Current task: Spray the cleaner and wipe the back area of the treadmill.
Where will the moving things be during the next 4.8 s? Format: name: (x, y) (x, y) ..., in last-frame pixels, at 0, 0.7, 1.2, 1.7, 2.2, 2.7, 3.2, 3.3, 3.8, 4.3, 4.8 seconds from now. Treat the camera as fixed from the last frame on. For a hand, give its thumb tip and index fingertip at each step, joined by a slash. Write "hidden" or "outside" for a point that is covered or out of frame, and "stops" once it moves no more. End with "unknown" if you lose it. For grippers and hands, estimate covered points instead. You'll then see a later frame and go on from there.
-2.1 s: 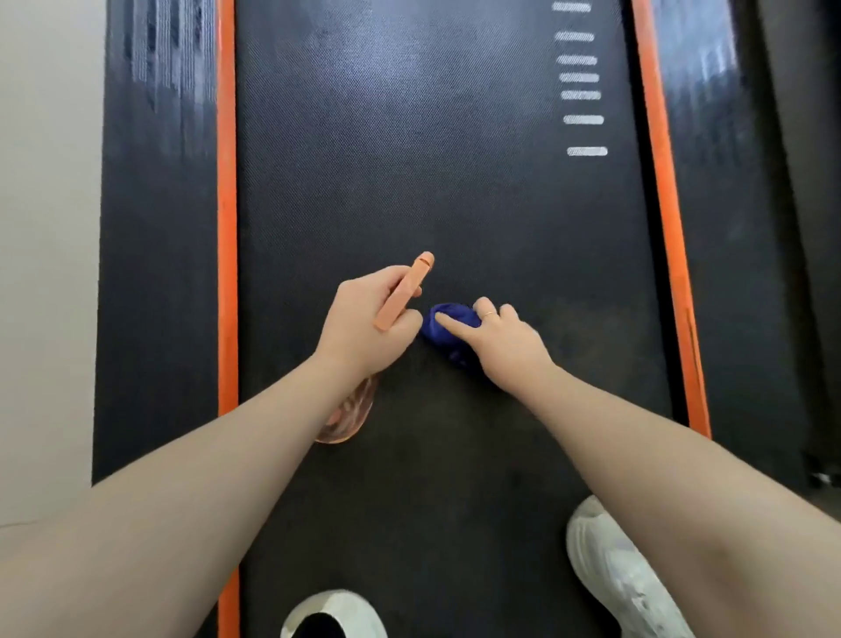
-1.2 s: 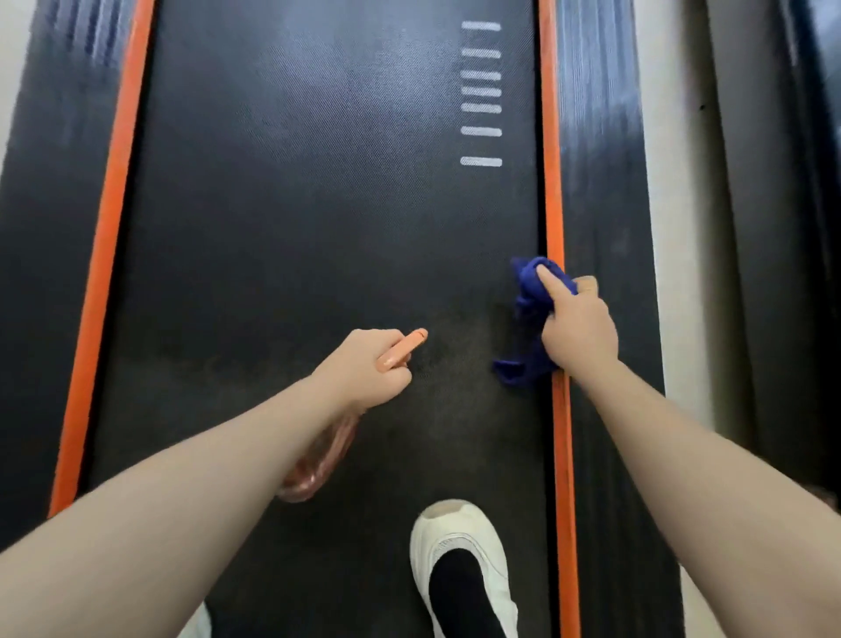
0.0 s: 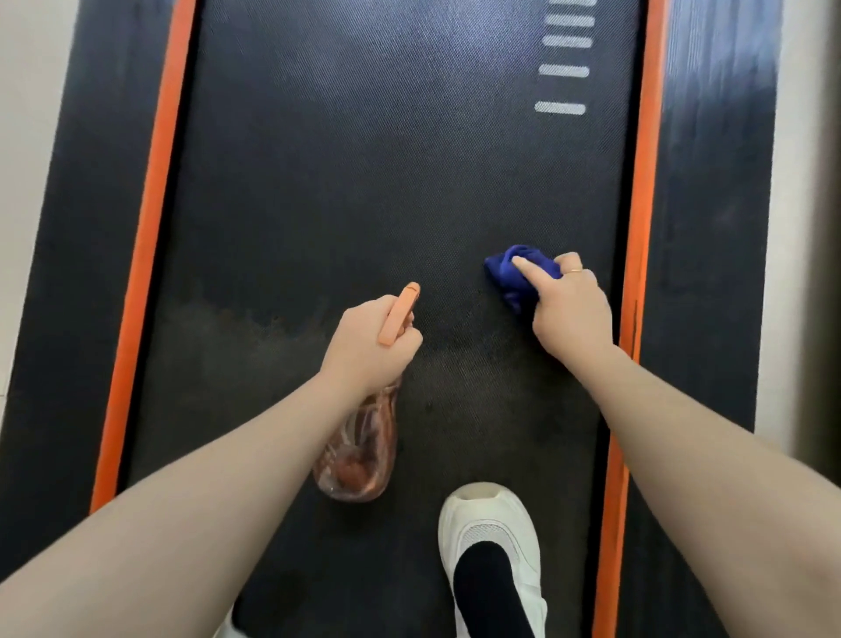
pink spray bottle: (364, 428) (331, 452) (349, 456) (382, 434) (368, 419) (256, 414) (171, 390) (162, 378) (104, 452) (118, 481) (84, 474)
blue cleaning cloth: (520, 276) (405, 351) (497, 377) (542, 369) (489, 326) (398, 319) (354, 312) (322, 347) (273, 365) (358, 293) (283, 320)
left hand: (408, 329)/(405, 330) (349, 358)/(359, 349) (398, 365)/(404, 359) (434, 346)/(445, 338) (392, 336)/(404, 319) (288, 338)/(307, 311) (224, 314)/(240, 296) (205, 305)/(227, 288) (168, 359)/(180, 350) (192, 416)/(209, 417) (90, 389)/(127, 327)
right hand: (526, 301)/(515, 261) (409, 367)/(376, 327) (526, 414)/(491, 368) (579, 411)/(551, 354) (497, 348)/(488, 297) (406, 336)/(388, 291) (363, 329)/(344, 287) (330, 365)/(294, 333) (281, 365)/(237, 354) (368, 308)/(349, 267) (300, 317)/(267, 288)

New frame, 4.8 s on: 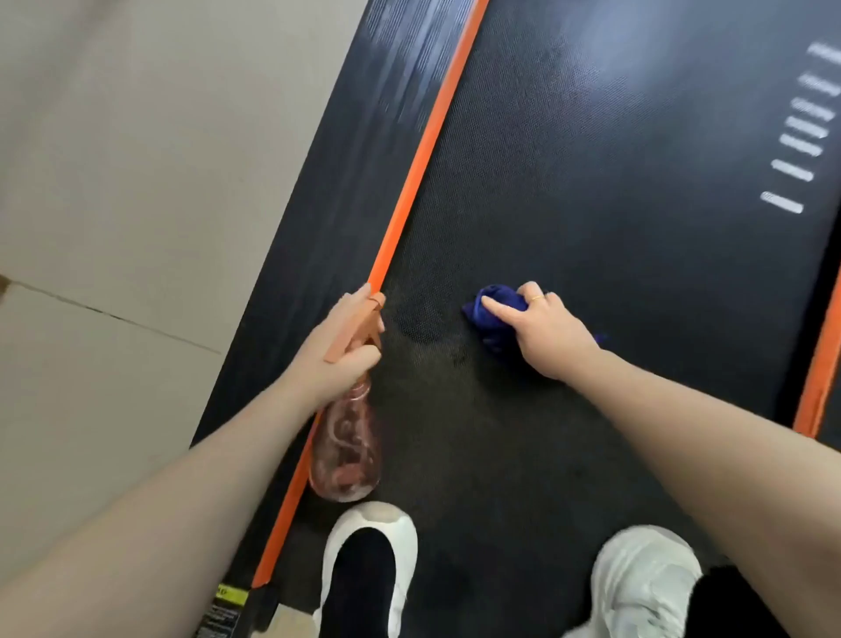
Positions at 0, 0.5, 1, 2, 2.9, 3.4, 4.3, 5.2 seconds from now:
pink spray bottle: (347, 428) (358, 393) (358, 385) (359, 397) (360, 399) (336, 405) (343, 403) (340, 412)
blue cleaning cloth: (498, 317) (460, 276) (441, 275) (412, 316) (417, 313) (391, 324) (395, 322) (412, 256)
left hand: (371, 351)/(381, 294) (390, 316)/(407, 302) (382, 307)/(399, 270) (369, 301)/(382, 295) (371, 297)/(386, 278) (324, 304)/(363, 284) (345, 320)/(323, 264) (352, 335)/(333, 250)
right hand: (518, 318)/(487, 282) (468, 289)/(455, 249) (449, 288)/(442, 247) (408, 323)/(399, 288) (413, 328)/(403, 287) (391, 338)/(371, 302) (397, 322)/(378, 291) (423, 251)/(416, 230)

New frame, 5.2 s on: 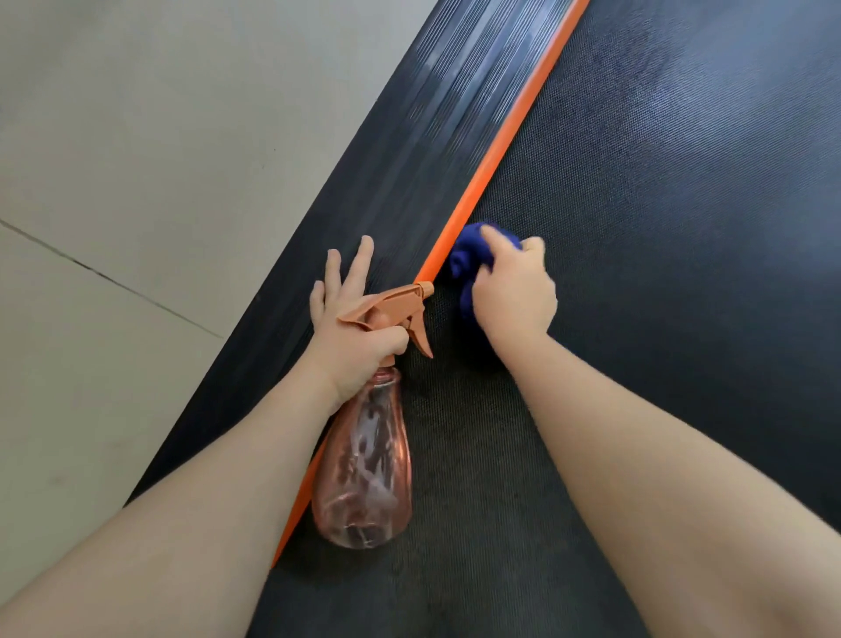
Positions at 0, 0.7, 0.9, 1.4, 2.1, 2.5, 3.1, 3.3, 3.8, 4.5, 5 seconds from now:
pink spray bottle: (369, 441) (392, 473) (386, 490) (352, 580) (467, 626) (480, 603) (454, 567) (457, 581) (392, 567) (352, 563) (349, 560)
blue cleaning cloth: (474, 262) (442, 440) (489, 361) (531, 407) (652, 466) (669, 434) (571, 432) (507, 498) (488, 445) (427, 377) (406, 440)
left hand: (401, 343)/(391, 235) (428, 372)/(450, 308) (441, 388)/(467, 332) (430, 464)/(442, 447) (565, 512)/(546, 516) (571, 487)/(544, 480) (521, 452)/(502, 447) (491, 453)/(503, 429) (393, 461)/(385, 347) (368, 441)/(378, 353) (358, 438)/(379, 359)
right hand: (490, 258)/(484, 232) (442, 493)/(418, 439) (501, 366)/(487, 318) (545, 417)/(532, 370) (670, 481)/(676, 433) (687, 443)/(685, 397) (575, 456)/(571, 411) (516, 501)/(493, 456) (494, 438)/(480, 394) (428, 406)/(424, 364) (415, 478)/(398, 434)

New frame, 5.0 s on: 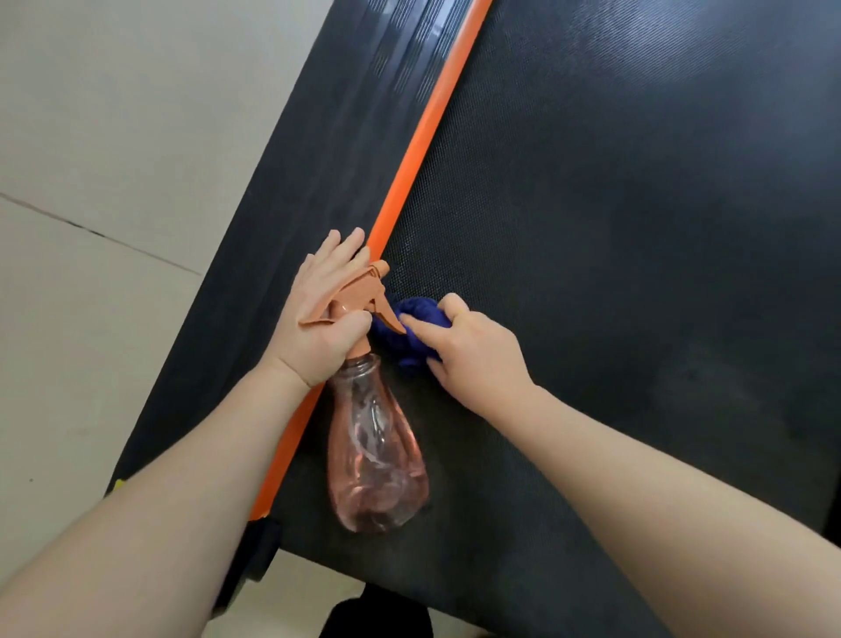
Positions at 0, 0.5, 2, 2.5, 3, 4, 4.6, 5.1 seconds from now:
pink spray bottle: (369, 428) (404, 443) (597, 512) (578, 513) (561, 491) (577, 508) (596, 530) (570, 544)
blue cleaning cloth: (414, 332) (457, 347) (804, 425) (699, 413) (728, 345) (767, 389) (773, 483) (709, 473)
left hand: (364, 307)/(378, 242) (451, 331)/(448, 311) (705, 468)/(685, 466) (694, 435)/(657, 432) (661, 400)/(624, 401) (682, 418)/(659, 435) (712, 463)/(681, 465) (687, 484)/(656, 478)
right hand: (427, 367)/(405, 325) (472, 363)/(449, 332) (829, 425)/(833, 380) (704, 429)/(698, 391) (725, 361)/(727, 329) (761, 407)/(769, 372) (777, 510)/(776, 472) (712, 494)/(712, 460)

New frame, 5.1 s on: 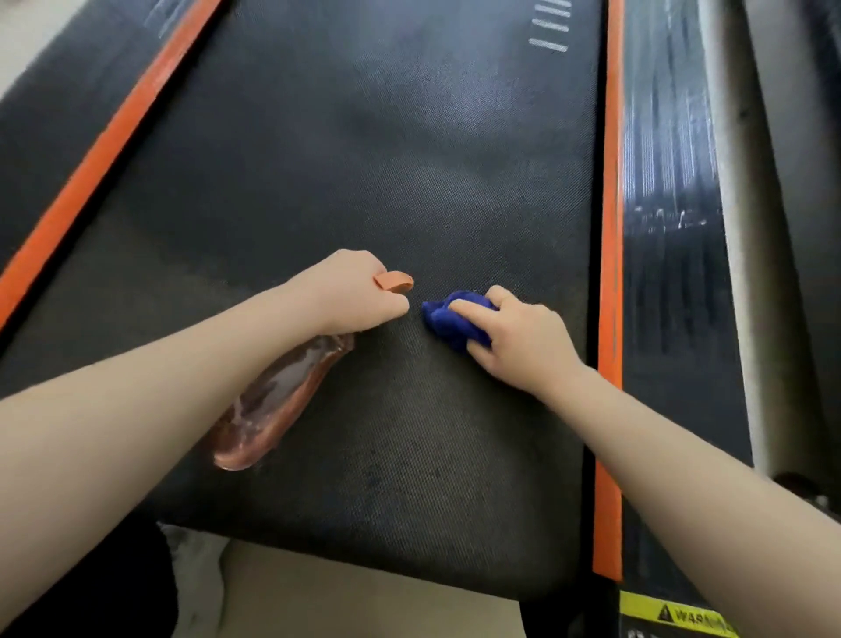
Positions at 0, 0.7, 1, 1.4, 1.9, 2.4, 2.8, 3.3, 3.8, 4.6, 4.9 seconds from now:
pink spray bottle: (292, 385) (157, 492) (80, 504) (49, 514) outside outside outside outside outside outside outside
blue cleaning cloth: (457, 320) (397, 304) (330, 314) (343, 307) (137, 321) (130, 317) (84, 305) (96, 264) (84, 289) (66, 322) (56, 349)
left hand: (395, 301)/(376, 309) (251, 354)/(243, 370) (120, 355)/(132, 373) (164, 388)/(190, 371) outside outside/(32, 221) outside/(8, 217) outside/(3, 219) outside outside outside
right hand: (465, 339)/(458, 307) (394, 318)/(400, 299) (335, 328)/(337, 302) (341, 319)/(350, 290) (143, 337)/(130, 295) (142, 332)/(123, 304) (98, 339)/(79, 304) (93, 275)/(87, 252) (85, 307)/(68, 279) (60, 344)/(41, 319) (68, 374)/(40, 341)

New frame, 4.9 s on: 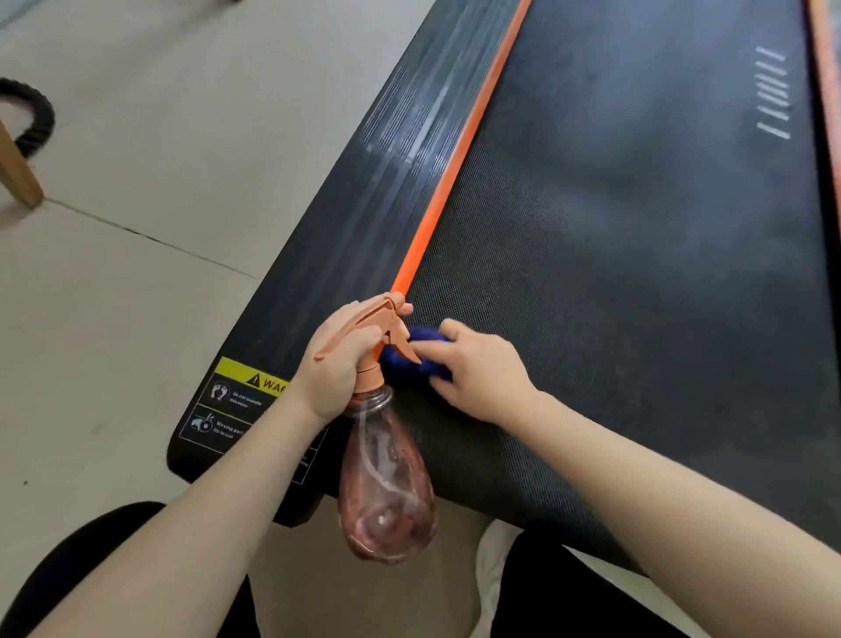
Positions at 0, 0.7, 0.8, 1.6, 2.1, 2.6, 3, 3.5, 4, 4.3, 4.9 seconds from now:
pink spray bottle: (382, 454) (381, 475) (381, 473) (386, 476) (430, 480) (453, 495) (450, 500) (444, 519) (366, 533) (346, 583) (362, 598)
blue cleaning cloth: (419, 354) (473, 310) (441, 377) (531, 325) (587, 365) (581, 428) (605, 409) (496, 430) (430, 415) (566, 400) (512, 400)
left hand: (384, 327)/(409, 313) (393, 347)/(418, 349) (393, 345)/(416, 339) (414, 352)/(415, 366) (500, 372)/(496, 382) (545, 392)/(514, 396) (531, 394)/(516, 408) (506, 417)/(505, 397) (400, 394)/(413, 376) (401, 443)/(414, 442) (439, 466)/(435, 491)
right hand: (429, 377)/(405, 345) (480, 325)/(478, 301) (452, 411)/(440, 375) (537, 333)/(538, 307) (590, 389)/(582, 344) (608, 461)/(576, 418) (609, 425)/(598, 378) (511, 467)/(495, 426) (442, 429)/(425, 393) (565, 387)/(539, 347) (517, 410)/(502, 375)

